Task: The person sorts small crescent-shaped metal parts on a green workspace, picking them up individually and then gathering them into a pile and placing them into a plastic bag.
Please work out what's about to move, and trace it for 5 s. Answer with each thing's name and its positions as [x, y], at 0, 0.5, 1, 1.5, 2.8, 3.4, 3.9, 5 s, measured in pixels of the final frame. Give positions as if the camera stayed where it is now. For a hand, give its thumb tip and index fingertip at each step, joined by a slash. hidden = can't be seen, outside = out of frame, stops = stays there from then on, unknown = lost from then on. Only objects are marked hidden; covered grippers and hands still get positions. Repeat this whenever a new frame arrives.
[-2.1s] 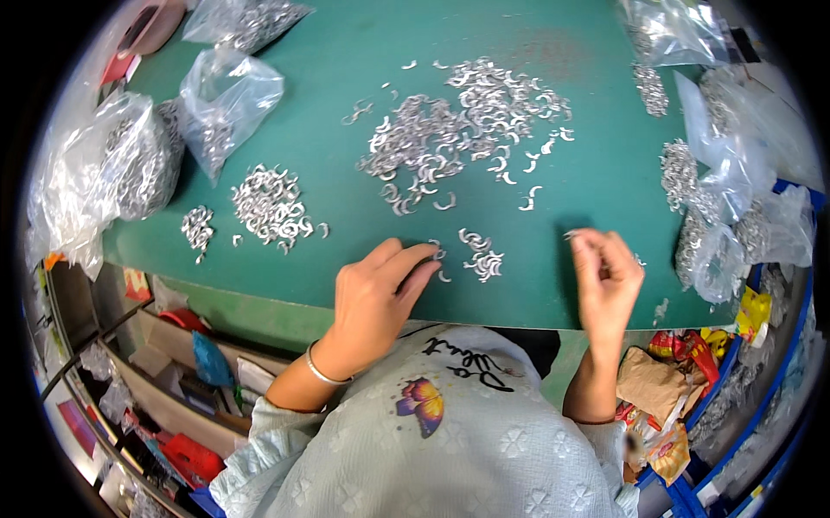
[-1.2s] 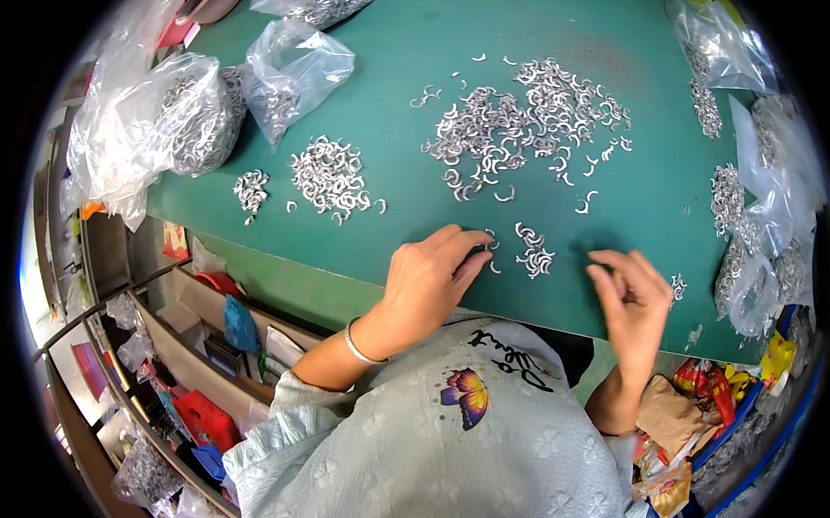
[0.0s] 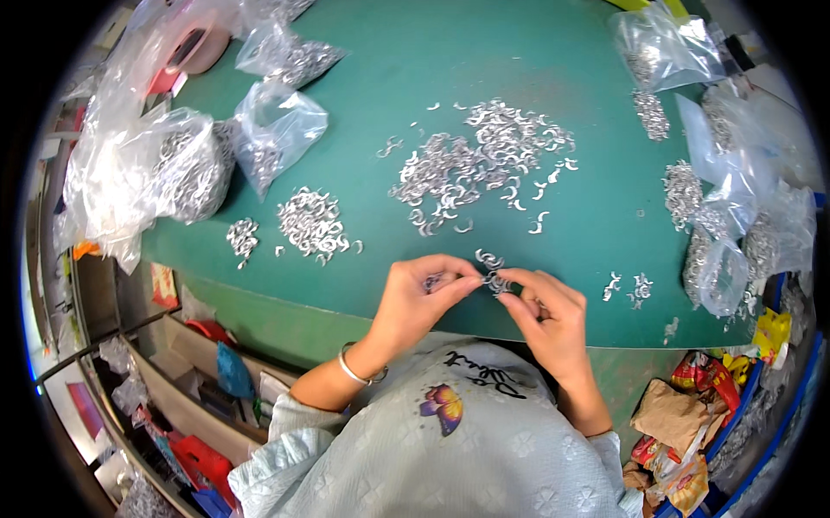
left hand: [472, 282]/[470, 279] [473, 283]/[486, 287] [453, 283]/[463, 286] [444, 284]/[447, 270] [482, 290]/[483, 277] [466, 289]/[466, 279] [455, 283]/[451, 267] [457, 268]/[453, 259]
right hand: [501, 297]/[503, 272] [528, 283]/[533, 275] [659, 192]/[660, 193] [640, 182]/[637, 176] [510, 289]/[509, 279] [502, 290]/[503, 277] [495, 288]/[503, 284] [562, 271]/[560, 259]

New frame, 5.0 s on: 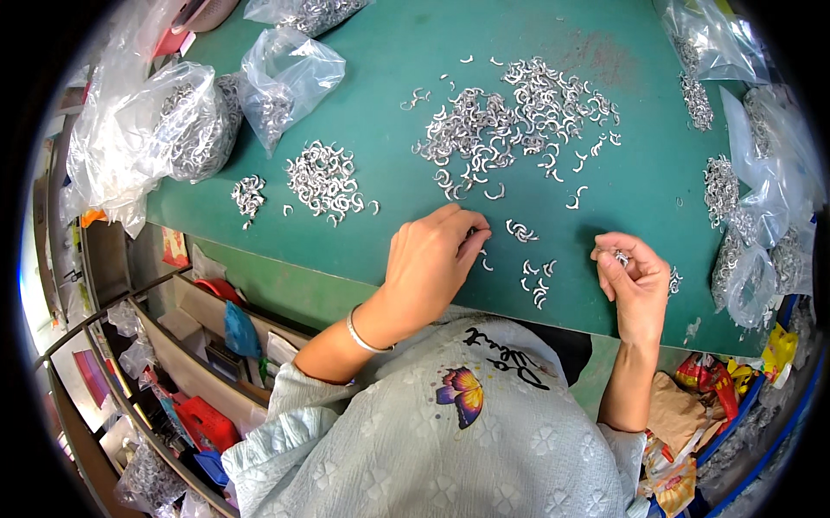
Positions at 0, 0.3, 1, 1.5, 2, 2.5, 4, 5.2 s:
handful of crescent metal parts: hidden hidden hidden hidden [511, 325] [529, 318] hidden hidden
left hand: [484, 236]/[481, 226] [546, 234]/[540, 226] [687, 121]/[682, 114] [609, 163]/[601, 160] [522, 285]/[553, 306] [537, 267]/[576, 287] [484, 263]/[487, 246] [480, 263]/[483, 240]
right hand: [597, 253]/[595, 239] [627, 239]/[625, 228] [707, 122]/[706, 122] [644, 255]/[648, 246] [601, 297]/[565, 269] [581, 336]/[541, 292] [507, 278]/[507, 227] [522, 294]/[542, 231]

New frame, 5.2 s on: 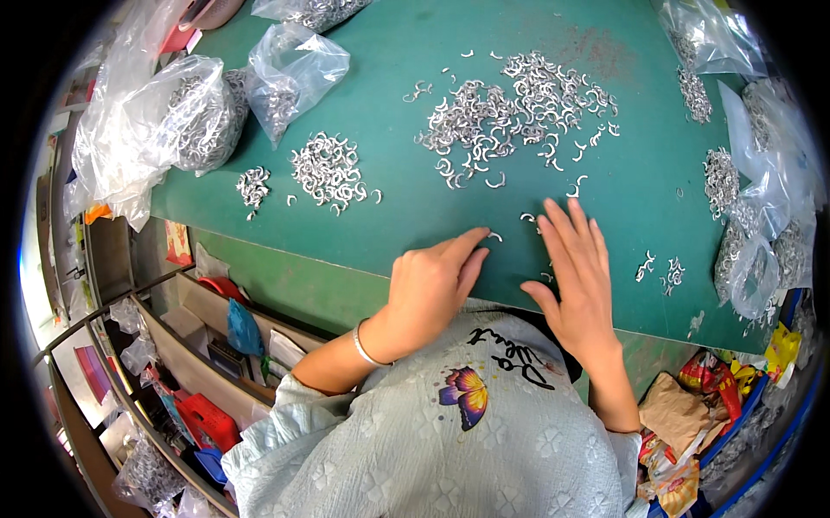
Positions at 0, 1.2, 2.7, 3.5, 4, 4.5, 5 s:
small cluster of crescent metal parts: [538, 246] [540, 241] [540, 241] [567, 236] [619, 255] [667, 276] [667, 276]
handful of crescent metal parts: hidden hidden hidden hidden hidden [430, 248] [319, 221]
left hand: [481, 254]/[484, 231] [486, 251]/[491, 234] [489, 254]/[496, 238] [455, 238]/[462, 222] [467, 245]/[479, 231] [416, 216]/[452, 194] [302, 202]/[309, 175]
right hand: [524, 285]/[542, 221] [543, 239]/[553, 232] [714, 113]/[715, 114] [535, 270]/[541, 238] [651, 265]/[656, 250] [584, 267]/[576, 255] [575, 267]/[568, 257]

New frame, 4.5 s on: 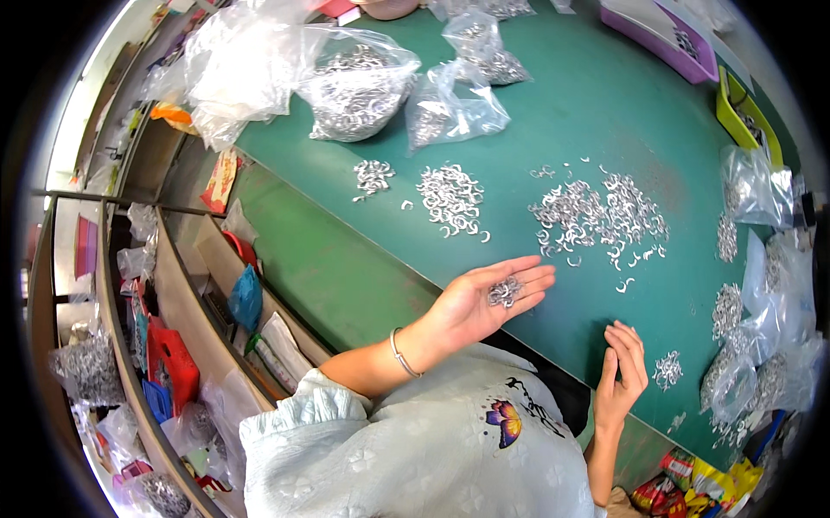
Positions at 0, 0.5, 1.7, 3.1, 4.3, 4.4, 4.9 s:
pile of crescent metal parts: [451, 198] [451, 198] [460, 198] [443, 229] [512, 182] [516, 173] [508, 37]
handful of crescent metal parts: [504, 293] [429, 232] hidden hidden hidden hidden hidden
left hand: [509, 263]/[534, 258] [424, 210]/[437, 192] [451, 200]/[443, 165] [415, 246]/[388, 219] [480, 68]/[470, 39] [484, 47]/[471, 22] [472, 42]/[471, 51]
right hand: [610, 346]/[607, 335] [602, 345]/[600, 335] [469, 174]/[479, 145] [441, 248]/[445, 215] [510, 145]/[507, 160] [511, 136]/[508, 149] [501, 13]/[496, 23]

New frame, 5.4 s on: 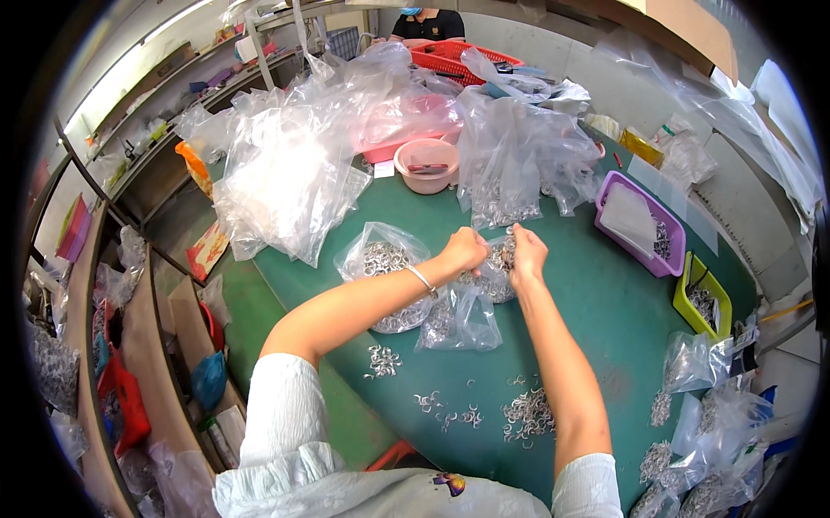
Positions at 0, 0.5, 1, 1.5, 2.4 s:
right hand: [515, 222]/[508, 230] [492, 251]/[497, 252] [489, 259]/[493, 259] [511, 258]/[506, 269] [521, 252]/[519, 253]

